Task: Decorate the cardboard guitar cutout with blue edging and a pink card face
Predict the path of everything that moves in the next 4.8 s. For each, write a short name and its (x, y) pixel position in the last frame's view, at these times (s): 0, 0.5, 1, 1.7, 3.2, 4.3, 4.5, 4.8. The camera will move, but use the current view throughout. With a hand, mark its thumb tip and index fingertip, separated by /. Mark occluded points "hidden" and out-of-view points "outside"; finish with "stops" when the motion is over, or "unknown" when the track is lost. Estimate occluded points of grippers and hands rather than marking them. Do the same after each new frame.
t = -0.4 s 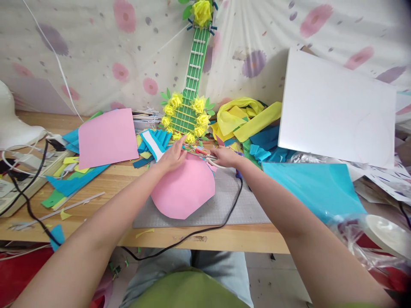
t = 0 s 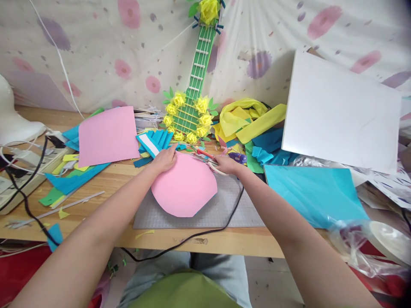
cardboard guitar cutout with blue edging and pink face: (181, 180) (183, 183) (184, 184) (185, 184) (160, 183) (156, 182) stops
dark blue hot glue gun: (238, 158) (238, 158) (238, 158) (238, 158) (238, 158) (238, 162) (223, 170) (225, 171)
left hand: (177, 154)/(179, 144) (179, 153)/(186, 140) (182, 153)/(189, 138) (183, 153)/(190, 138) (166, 146)/(171, 140) (180, 164)/(186, 163) (180, 168)/(187, 167) (183, 165)/(187, 165)
right hand: (208, 166)/(212, 164) (212, 167)/(215, 161) (212, 166)/(216, 162) (213, 164)/(219, 161) (218, 166)/(218, 163) (231, 167)/(233, 166) (221, 178)/(219, 177) (224, 176)/(224, 178)

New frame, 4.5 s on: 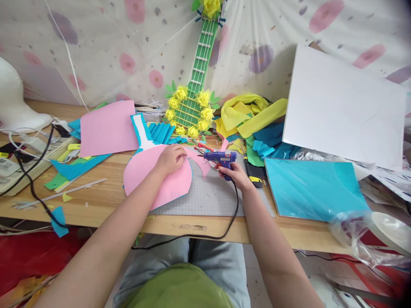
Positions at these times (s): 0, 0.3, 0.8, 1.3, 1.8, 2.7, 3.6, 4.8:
dark blue hot glue gun: (222, 159) (224, 160) (225, 160) (214, 177) (209, 177) (210, 164) (208, 155) (214, 151)
left hand: (180, 158)/(187, 157) (184, 156)/(187, 156) (192, 177)/(195, 162) (187, 171)/(190, 158) (185, 171)/(188, 157) (184, 171)/(184, 152) (181, 172)/(180, 148) (185, 171)/(182, 149)
right hand: (220, 168)/(218, 168) (223, 166)/(223, 170) (223, 163)/(223, 166) (214, 184)/(219, 190) (208, 183)/(216, 189) (210, 170)/(220, 175) (207, 159)/(217, 164) (213, 154)/(214, 163)

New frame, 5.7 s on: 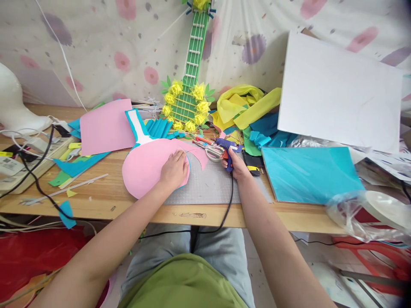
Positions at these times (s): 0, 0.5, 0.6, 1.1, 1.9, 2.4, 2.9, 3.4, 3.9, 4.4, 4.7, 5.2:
cardboard guitar cutout with blue edging and pink face: (154, 164) (156, 164) (155, 164) (154, 163) (154, 163) (154, 163) (154, 164) (153, 166) (152, 165) (154, 165) (163, 169) (166, 169)
left hand: (187, 163)/(186, 154) (191, 168)/(188, 158) (191, 169)/(189, 158) (183, 159)/(179, 143) (196, 161)/(194, 152) (200, 169)/(201, 160) (196, 155)/(196, 144) (169, 160)/(170, 149) (169, 151)/(165, 141) (157, 146)/(141, 139) (164, 145)/(159, 133) (173, 137)/(159, 133)

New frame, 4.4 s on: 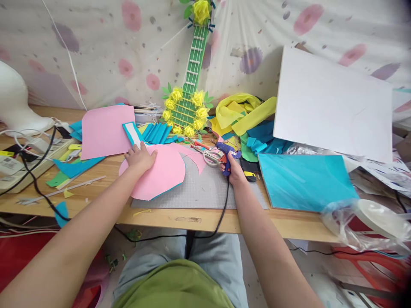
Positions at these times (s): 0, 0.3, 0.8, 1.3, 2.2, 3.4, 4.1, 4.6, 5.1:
cardboard guitar cutout with blue edging and pink face: (152, 168) (160, 172) (163, 173) (150, 159) (171, 156) (169, 157) hidden hidden hidden
dark blue hot glue gun: (229, 152) (225, 153) (228, 152) (231, 152) (232, 151) (200, 169) (207, 165) (210, 163) (213, 160)
left hand: (156, 149)/(140, 142) (163, 149)/(159, 136) (172, 141)/(159, 136) (166, 123)/(155, 120) (184, 145)/(188, 140) (175, 162)/(177, 152) unknown
right hand: (229, 151)/(224, 156) (224, 154)/(222, 158) (222, 153)/(223, 158) (227, 151)/(227, 156) (226, 151)/(226, 158) (197, 175)/(201, 176) (204, 171)/(209, 174) unknown

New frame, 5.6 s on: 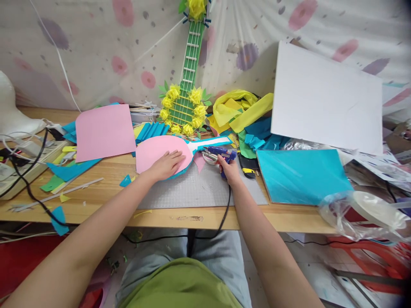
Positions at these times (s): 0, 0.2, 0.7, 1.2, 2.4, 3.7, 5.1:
left hand: (179, 164)/(185, 158) (184, 169)/(186, 157) (185, 170)/(186, 158) (187, 165)/(193, 162) (189, 166)/(193, 166) (177, 174)/(181, 160) (173, 142)/(174, 149)

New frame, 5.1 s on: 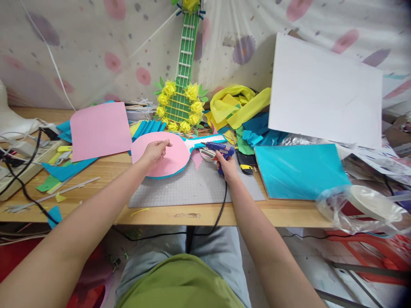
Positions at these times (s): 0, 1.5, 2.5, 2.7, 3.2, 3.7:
dark blue hot glue gun: (221, 151) (222, 151) (235, 150) (235, 151) (232, 152) (234, 149)
left hand: (169, 139)/(171, 146) (167, 155)/(172, 143) (171, 144)/(167, 144) (169, 143)/(162, 147) (158, 135)/(157, 136) (176, 149)/(173, 142)
right hand: (216, 151)/(218, 161) (217, 150)/(218, 159) (229, 149)/(227, 154) (228, 152)/(233, 152) (227, 158)/(231, 155) (225, 149)/(239, 140)

